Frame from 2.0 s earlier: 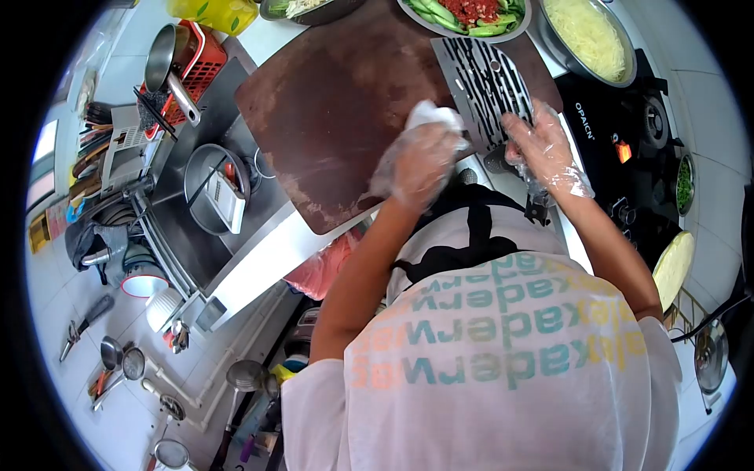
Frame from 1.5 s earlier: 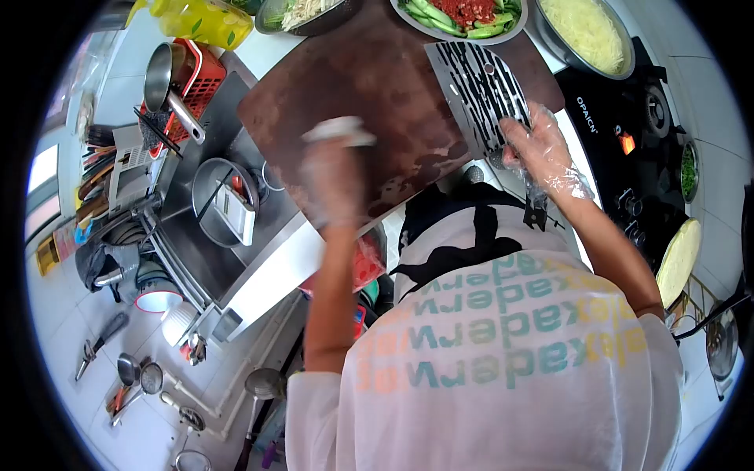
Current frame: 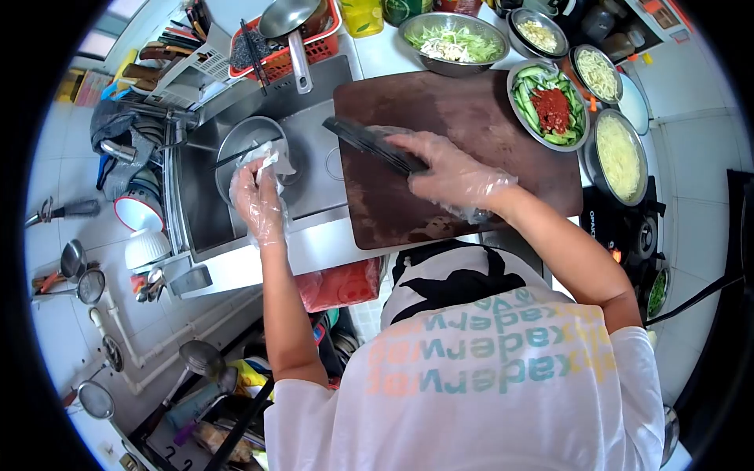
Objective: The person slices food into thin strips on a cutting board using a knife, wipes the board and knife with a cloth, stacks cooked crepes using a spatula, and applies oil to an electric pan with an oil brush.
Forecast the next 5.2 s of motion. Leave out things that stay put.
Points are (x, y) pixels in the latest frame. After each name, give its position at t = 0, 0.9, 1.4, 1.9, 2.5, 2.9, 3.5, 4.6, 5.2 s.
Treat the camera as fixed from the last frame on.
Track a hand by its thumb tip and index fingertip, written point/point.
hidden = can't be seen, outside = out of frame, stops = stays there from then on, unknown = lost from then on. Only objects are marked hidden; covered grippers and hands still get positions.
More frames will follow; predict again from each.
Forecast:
cleaver with striped blade: (379, 146) (378, 179) (446, 191) (538, 191) (557, 201) (533, 193) (490, 168) stops
white wiping cloth: (271, 161) (296, 149) (282, 137) (317, 153) (303, 136) (438, 148) (381, 104) (379, 117) (379, 117)
left hand: (266, 169)/(263, 164) (303, 163)/(300, 155) (312, 143)/(308, 138) (334, 159)/(330, 160) (323, 139)/(322, 140) (425, 160)/(430, 153) (389, 107)/(392, 91) unknown
right hand: (410, 180)/(382, 148) (415, 190)/(407, 186) (485, 205)/(480, 197) (553, 229)/(562, 223) (566, 235)/(576, 231) (560, 225)/(563, 214) (571, 192)/(585, 155) unknown

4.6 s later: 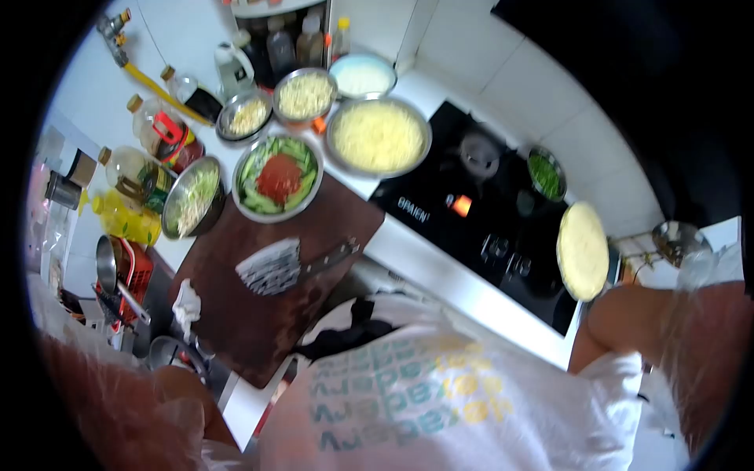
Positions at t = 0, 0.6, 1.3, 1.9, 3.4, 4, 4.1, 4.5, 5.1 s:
small red and yellow sand timer: (461, 205) (461, 205) (461, 205) (465, 206) hidden hidden hidden (657, 418) (630, 370)
left hand: (218, 400)/(198, 379) (388, 409)/(421, 400) (651, 330)/(689, 311) (465, 209)/(477, 197) (655, 446)/(643, 455) (672, 418)/(668, 423) (672, 418)/(669, 421) (671, 404)/(669, 403) (638, 372)/(638, 367)
right hand: (640, 265)/(686, 148) (687, 293)/(732, 206) unknown

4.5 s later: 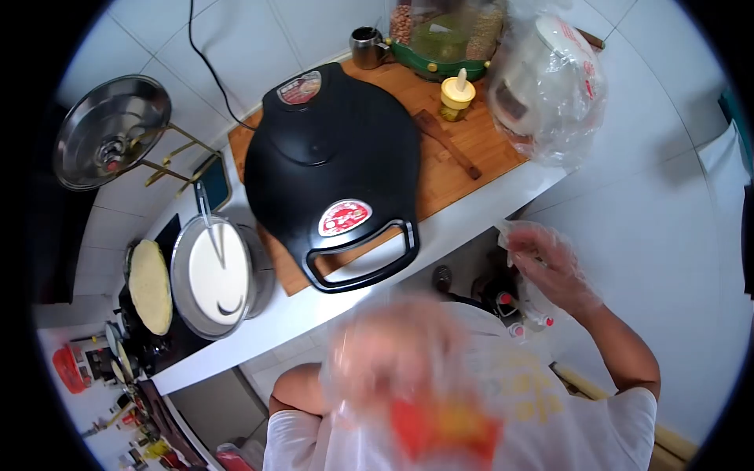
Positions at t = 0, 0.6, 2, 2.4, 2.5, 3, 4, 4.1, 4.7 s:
small red and yellow sand timer: (445, 429) (489, 144) hidden (479, 144) stops
black electric pan lid: (332, 165) (332, 165) (306, 160) (288, 46) (291, 47) (303, 48) (265, 25) stops
wooden spatula: (447, 142) (447, 142) (447, 142) (447, 142) (447, 142) (447, 142) (437, 134) (445, 129) (465, 143)
left hand: (435, 379)/(453, 349) (491, 143)/(482, 135) (306, 285)/(319, 282) (307, 289)/(317, 280) unknown
right hand: (519, 258)/(516, 242) (563, 232)/(560, 224) (386, 263)/(373, 245) outside unknown

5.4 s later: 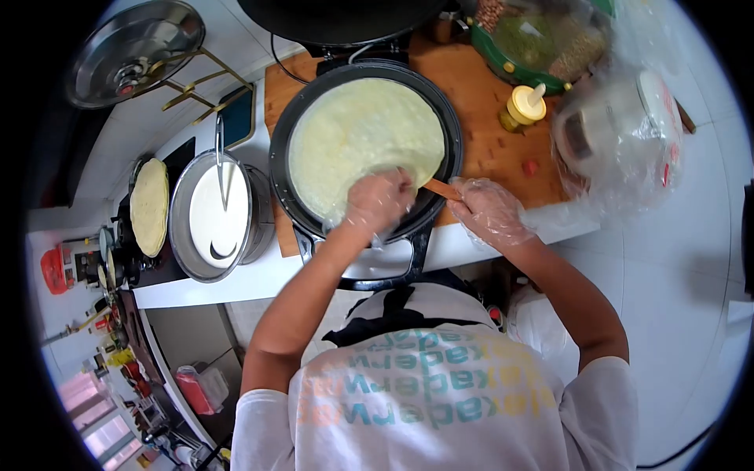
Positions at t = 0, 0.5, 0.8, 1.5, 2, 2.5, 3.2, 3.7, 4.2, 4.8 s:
thin pale crepe: (365, 144) (363, 144) (365, 148) (163, 175) (111, 202) (125, 238) (136, 220) (141, 217) stops
wooden spatula: (439, 188) (442, 184) hidden hidden hidden (139, 196) (154, 191) (141, 209) (148, 213) (135, 209)
left hand: (407, 194)/(401, 185) (402, 187)/(400, 169) (414, 192)/(413, 175) (237, 291)/(223, 280) (169, 328)/(162, 323) (143, 275)/(141, 272) (138, 247)/(137, 242) (138, 256)/(135, 247) (146, 254)/(141, 243) (138, 251)/(134, 243)
right hand: (458, 207)/(464, 194) (463, 204)/(472, 196) (435, 189)/(437, 182) (207, 190)/(216, 162) (128, 209)/(125, 204) (136, 219)/(137, 213) (148, 231)/(151, 219) (146, 234)/(146, 233) (152, 224)/(151, 222) (140, 226)/(139, 225)

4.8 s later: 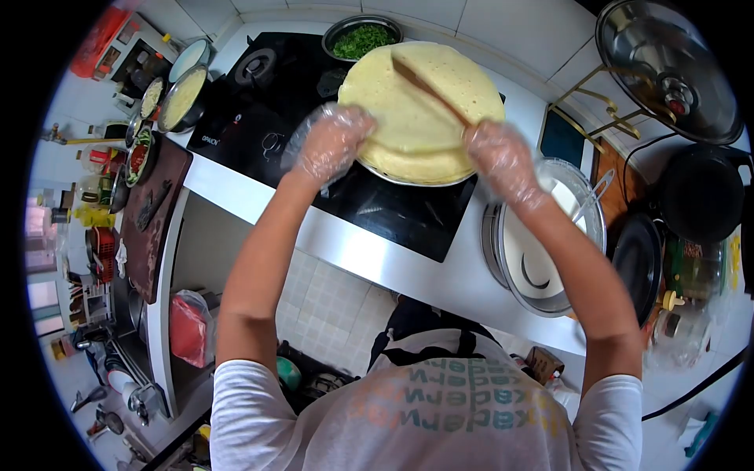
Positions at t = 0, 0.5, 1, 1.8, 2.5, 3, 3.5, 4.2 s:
wooden spatula: (431, 92) (451, 103) (440, 129) stops
glass oil jar with yellow rim: (667, 301) (667, 301) (667, 301) (668, 300) (683, 310) (655, 351) (640, 333) (615, 334)
yellow oil brush: (676, 301) (676, 301) (676, 301) (676, 302) (693, 313) (675, 351) (681, 347) (654, 267)
left hand: (364, 143)/(375, 128) (374, 155)/(382, 138) (443, 236)/(427, 247) (607, 353)/(600, 371) (650, 369)/(645, 361) (655, 349)/(655, 337) (644, 342)/(642, 329) (620, 347)/(622, 329)
right hand: (473, 145)/(472, 141) (453, 142)/(452, 133) (580, 273)/(584, 274) (667, 305)/(677, 302) (686, 314)/(690, 304) (670, 370)/(680, 345) (685, 343)/(683, 337) (657, 269)/(656, 263)

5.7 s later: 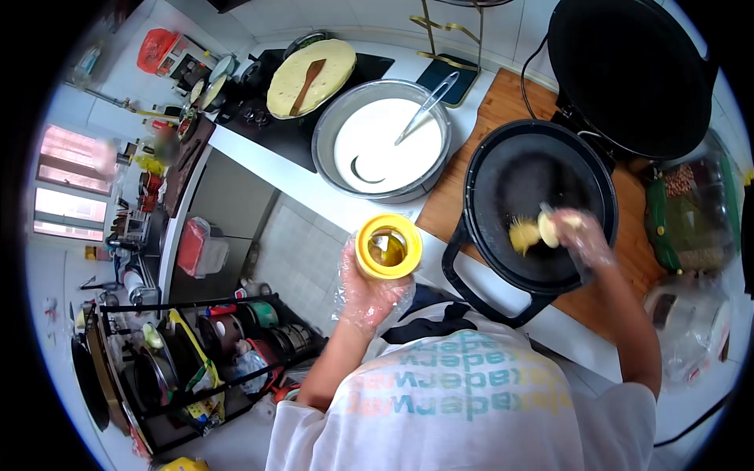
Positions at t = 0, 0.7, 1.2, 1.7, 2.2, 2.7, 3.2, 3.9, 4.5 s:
glass oil jar with yellow rim: (386, 250) (367, 256) (360, 258) (355, 258) (357, 252) (378, 264) (382, 264) (460, 253) (569, 274)
yellow oil brush: (545, 230) (519, 222) (551, 233) (558, 144) (604, 254) (526, 213) (576, 197) (618, 245) (620, 294)
left hand: (350, 238)/(393, 229) (345, 245)/(380, 234) (345, 245)/(381, 231) (340, 246)/(376, 232) (347, 241)/(384, 228) (363, 255)/(401, 240) (371, 249)/(413, 243) (436, 235)/(479, 244) (560, 239)/(580, 262)
right hand: (558, 218)/(556, 215) (535, 216)/(530, 208) (567, 228)/(562, 224) (567, 146)/(563, 140) (608, 247)/(603, 243) (540, 216)/(531, 208) (585, 198)/(581, 192) (628, 245)/(622, 237) (620, 302)/(621, 278)

